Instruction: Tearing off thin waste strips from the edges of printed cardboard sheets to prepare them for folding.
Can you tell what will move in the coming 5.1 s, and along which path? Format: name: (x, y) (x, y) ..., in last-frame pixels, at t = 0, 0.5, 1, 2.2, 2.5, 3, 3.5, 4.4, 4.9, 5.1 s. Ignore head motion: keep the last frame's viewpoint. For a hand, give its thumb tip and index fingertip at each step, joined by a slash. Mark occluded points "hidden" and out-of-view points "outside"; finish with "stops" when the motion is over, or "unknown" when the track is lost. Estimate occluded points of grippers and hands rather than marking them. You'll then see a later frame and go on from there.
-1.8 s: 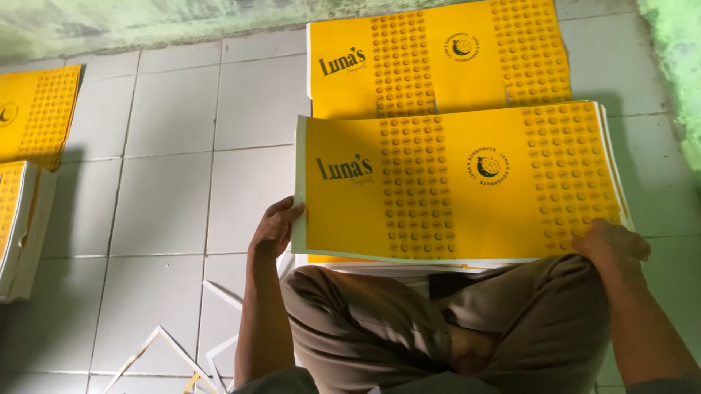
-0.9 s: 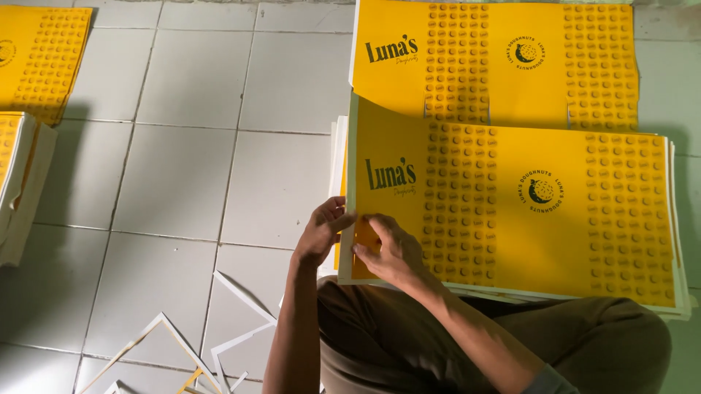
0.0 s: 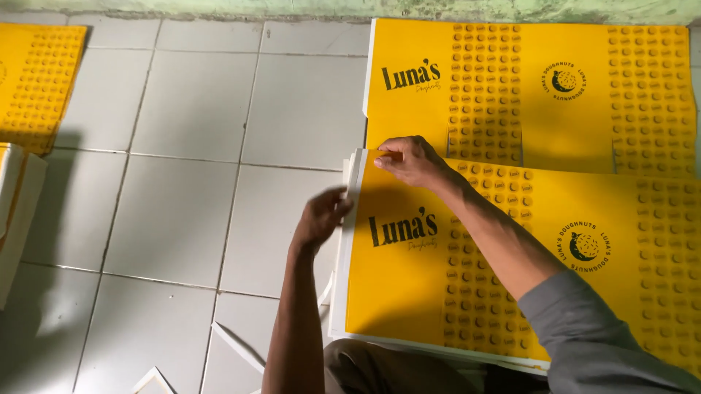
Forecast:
thin white cardboard waste strip: (348, 235) (352, 224) (357, 221) (357, 225) (356, 225) (365, 190) (364, 198) (360, 225) (353, 233) (350, 238)
left hand: (355, 200)/(348, 189) (355, 173)/(359, 183) (370, 176)/(376, 180) (366, 188)/(368, 199) (363, 182)/(369, 196) (344, 169)/(354, 166) (357, 172)/(365, 173) (362, 237)/(355, 229) (355, 258)/(347, 251) (355, 289)/(345, 283)
right hand: (383, 163)/(383, 164) (382, 165)/(381, 162) (389, 170)/(387, 168) (392, 176)/(386, 165) (387, 174)/(377, 156) (382, 170)/(381, 170) (374, 167)/(378, 174) (383, 156)/(387, 158) (381, 158)/(383, 155) (373, 157)/(378, 152)

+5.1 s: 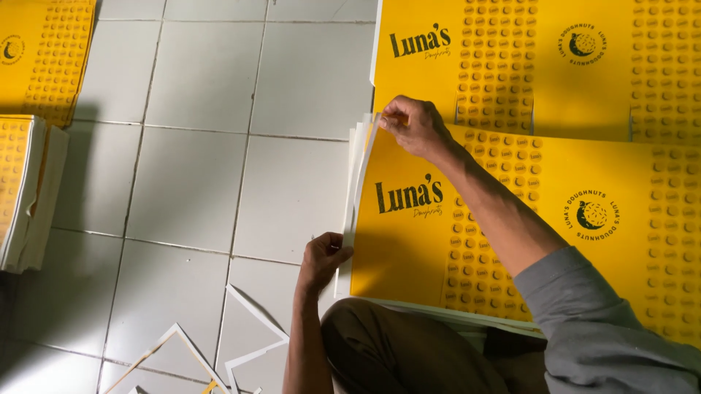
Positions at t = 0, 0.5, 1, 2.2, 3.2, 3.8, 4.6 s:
thin white cardboard waste strip: (354, 202) (346, 222) (342, 227) (354, 248) (361, 249) (346, 257) (344, 261)
left hand: (359, 252)/(350, 246) (354, 254)/(348, 255) (358, 253)/(348, 254) (353, 306)/(349, 301) (365, 293)/(358, 295) stops
right hand: (377, 122)/(383, 117) (394, 272)/(389, 236) (390, 272)/(387, 236) (403, 270)/(403, 261) (373, 290)/(393, 243) (372, 293)/(394, 244) (366, 290)/(391, 242)

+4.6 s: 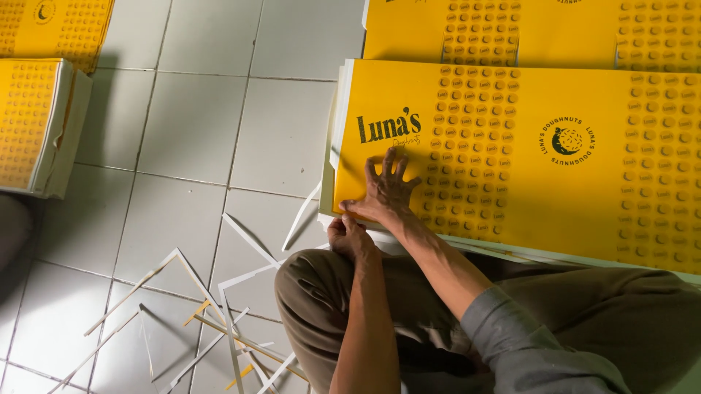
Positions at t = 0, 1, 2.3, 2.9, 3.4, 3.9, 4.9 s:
thin white cardboard waste strip: (328, 186) (326, 193) (325, 213) (335, 221) (348, 223) (364, 224) (383, 228)
left hand: (343, 216)/(344, 217) (364, 216)/(362, 221) (418, 223)/(418, 229) (415, 223)/(412, 226) (426, 221)/(418, 218) (442, 231)/(439, 235) (458, 231)/(460, 238)
right hand: (344, 206)/(370, 164) (386, 203)/(396, 166) (398, 204)/(407, 168) (416, 212)/(430, 167) (418, 210)/(432, 168) (439, 217)/(447, 173) (455, 219)/(468, 176)

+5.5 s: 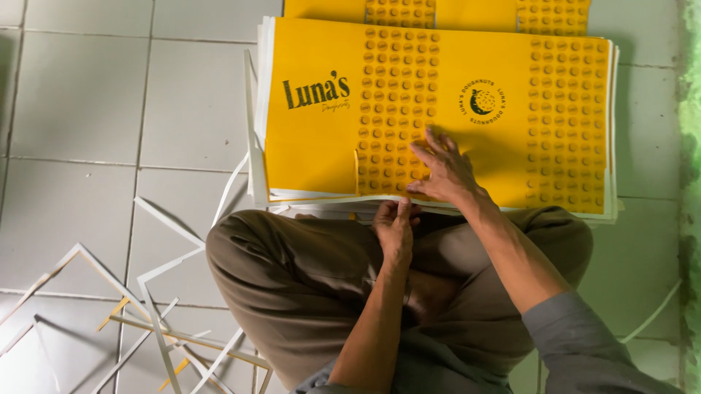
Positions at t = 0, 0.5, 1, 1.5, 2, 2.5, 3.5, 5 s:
thin white cardboard waste strip: (329, 200) (324, 199) (340, 192) (355, 200) (367, 196) (369, 200) (381, 196) (422, 207)
left hand: (406, 197)/(406, 204) (361, 190)/(361, 194) (412, 201)/(413, 202) (418, 200)/(420, 208) (427, 204)/(420, 208) (430, 203)/(422, 204) (439, 201)/(429, 205) (420, 177)/(404, 168)
right hand: (410, 185)/(412, 146) (414, 185)/(413, 147) (425, 191)/(428, 146) (428, 187)/(433, 144) (428, 186)/(436, 145) (431, 182)/(442, 142) (421, 171)/(440, 124) (440, 185)/(435, 168)

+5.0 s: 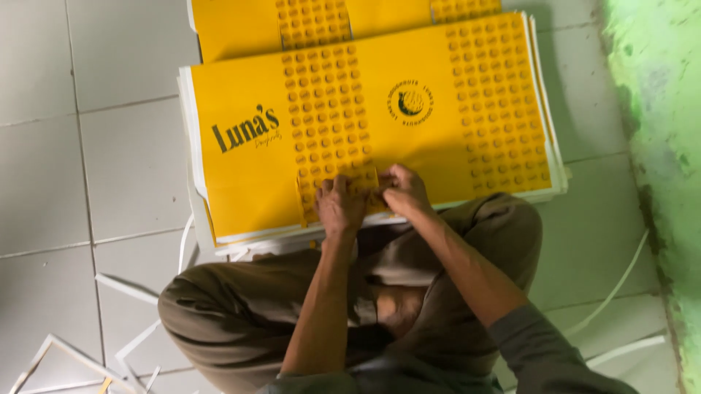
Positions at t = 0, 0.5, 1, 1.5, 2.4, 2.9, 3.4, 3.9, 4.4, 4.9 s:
yellow printed cardboard sheet: (367, 129) (367, 129) (367, 129) (367, 129) (382, 126) (377, 130) (377, 130) (382, 133) (384, 133) (391, 135)
thin white cardboard waste strip: (375, 219) (378, 221) (384, 192) (369, 217) (455, 195) (462, 196) (469, 196) (477, 196) stops
left hand: (365, 191)/(347, 185) (360, 204)/(356, 200) (338, 205)/(337, 195) (440, 204)/(438, 189) (447, 184)/(446, 180) (463, 195)/(477, 165) (459, 187)/(483, 161) (464, 179)/(479, 176) (468, 181)/(477, 178) (471, 180)/(479, 171)
right hand: (388, 194)/(381, 177) (385, 210)/(378, 187) (452, 205)/(428, 173) (453, 208)/(454, 204) (484, 183)/(478, 190) (477, 184)/(467, 192) (488, 184)/(486, 190) (501, 176)/(507, 171) (496, 182)/(510, 163) (501, 179)/(511, 163)

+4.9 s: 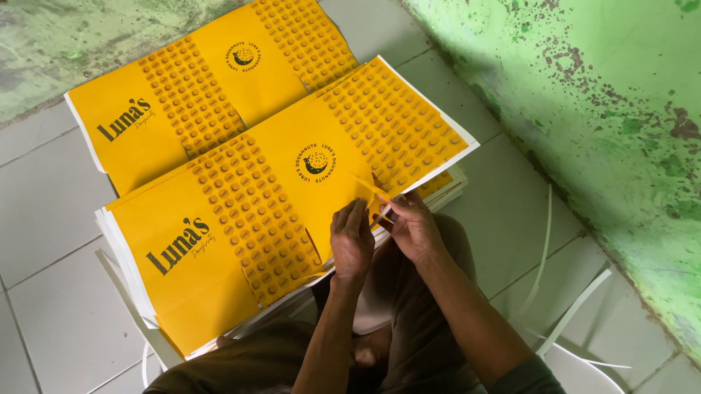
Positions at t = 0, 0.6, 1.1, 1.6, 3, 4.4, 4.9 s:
yellow printed cardboard sheet: (287, 197) (282, 202) (282, 200) (280, 197) (270, 204) (266, 199) (269, 196)
thin white cardboard waste strip: (378, 224) (383, 218) (403, 216) (418, 198) (424, 202) (430, 182) (434, 187)
left hand: (363, 210)/(367, 200) (359, 216)/(370, 198) (382, 230)/(377, 198) (409, 203)/(407, 184) (392, 210)/(397, 197) (391, 212)/(392, 200) (389, 221)/(378, 184)
right hand: (387, 199)/(393, 182) (410, 182)/(408, 188) (437, 177)/(439, 185) (429, 181)/(429, 188) (436, 184)/(437, 185) (420, 166)/(422, 170) (421, 166)/(419, 161)

